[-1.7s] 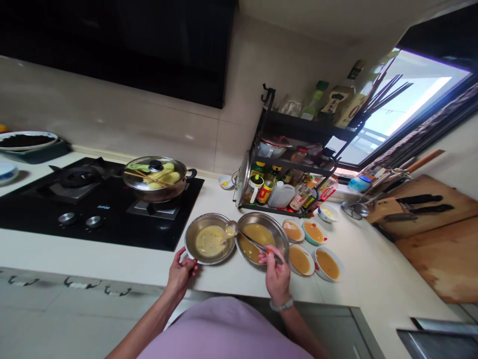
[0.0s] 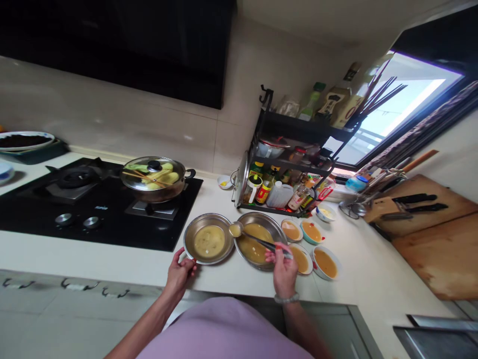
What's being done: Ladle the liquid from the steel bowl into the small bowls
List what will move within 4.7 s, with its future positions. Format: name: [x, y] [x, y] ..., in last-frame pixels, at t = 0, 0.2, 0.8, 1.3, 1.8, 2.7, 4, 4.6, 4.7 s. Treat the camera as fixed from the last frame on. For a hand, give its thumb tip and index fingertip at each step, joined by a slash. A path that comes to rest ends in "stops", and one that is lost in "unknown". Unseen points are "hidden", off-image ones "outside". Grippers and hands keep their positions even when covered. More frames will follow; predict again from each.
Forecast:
steel ladle: [260, 241] [251, 241] [268, 249] [272, 246] [251, 242] [271, 251] [272, 249] stops
right hand: [278, 246]/[275, 244] [267, 255]/[262, 248] [282, 251]/[282, 251] [288, 248]/[288, 248] [265, 253]/[262, 248] [288, 253]/[288, 254] [283, 257]/[281, 253] [292, 251]/[290, 251] [291, 249]/[290, 249]

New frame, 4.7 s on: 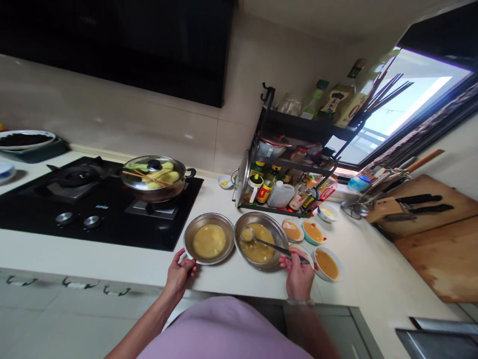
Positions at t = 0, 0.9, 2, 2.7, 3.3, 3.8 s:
steel ladle: [273, 246] [275, 252] [265, 244] [278, 250] [283, 251] hidden
left hand: [197, 258]/[187, 249] [197, 258]/[187, 249] [197, 258]/[187, 250] [220, 274]/[219, 272] [253, 258]/[244, 263] [255, 257]/[245, 263]
right hand: [292, 250]/[291, 249] [285, 260]/[282, 255] [285, 246]/[283, 246] [293, 265]/[288, 260] [300, 252]/[297, 253] unknown

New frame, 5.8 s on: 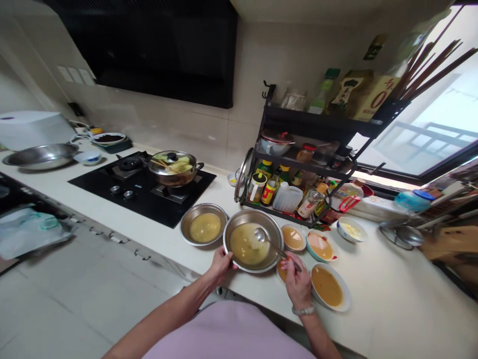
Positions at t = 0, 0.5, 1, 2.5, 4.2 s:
steel ladle: [276, 248] [273, 252] [266, 238] [269, 238] hidden
right hand: [289, 260]/[285, 254] [289, 253]/[288, 253] [282, 238]/[282, 238] [285, 236]/[283, 237] unknown

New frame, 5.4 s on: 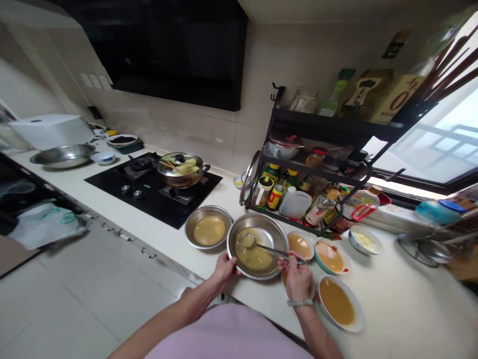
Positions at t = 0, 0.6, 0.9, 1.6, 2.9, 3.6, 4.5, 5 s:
steel ladle: [272, 250] [244, 230] [247, 232] [271, 252] [267, 258] [266, 242] [252, 262] [255, 271]
right hand: [290, 251]/[287, 251] [259, 232]/[256, 230] [261, 247]/[254, 240] [291, 252]/[288, 252] [285, 263]/[280, 259] [283, 242]/[283, 242] [262, 283]/[252, 274] [268, 281]/[268, 285]

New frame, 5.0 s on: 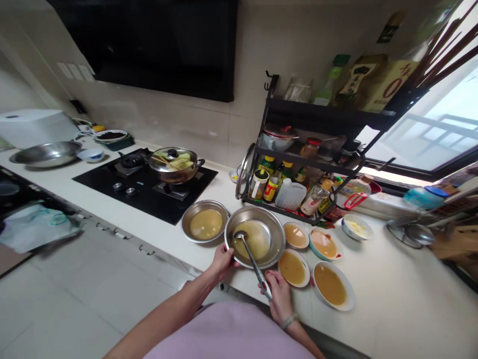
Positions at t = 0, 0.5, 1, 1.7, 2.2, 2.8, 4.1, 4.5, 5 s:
steel ladle: [252, 261] [245, 262] [241, 250] [226, 228] [212, 221] [197, 212] [218, 223] [200, 215] [190, 217]
left hand: [237, 250]/[235, 248] [235, 253]/[231, 250] [237, 264]/[240, 266] [222, 226]/[226, 229] unknown
right hand: [265, 270]/[265, 274] [254, 259]/[248, 266] [251, 262]/[250, 263] [249, 263]/[249, 265] [248, 261]/[251, 265] [247, 261]/[250, 264] stops

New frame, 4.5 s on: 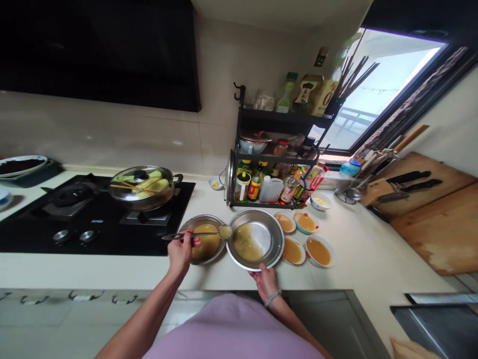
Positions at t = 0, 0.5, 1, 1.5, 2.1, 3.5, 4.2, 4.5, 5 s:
steel ladle: [199, 234] [191, 241] [224, 243] [219, 239] [194, 234] [221, 240] [191, 235] [185, 237] [217, 239]
left hand: [189, 231]/[193, 231] [190, 247]/[192, 241] [222, 246]/[225, 244] [210, 233]/[214, 235] [185, 232]/[188, 231] [213, 233]/[218, 236] [181, 232]/[185, 231] [180, 240]/[184, 238] [214, 243]/[218, 239]

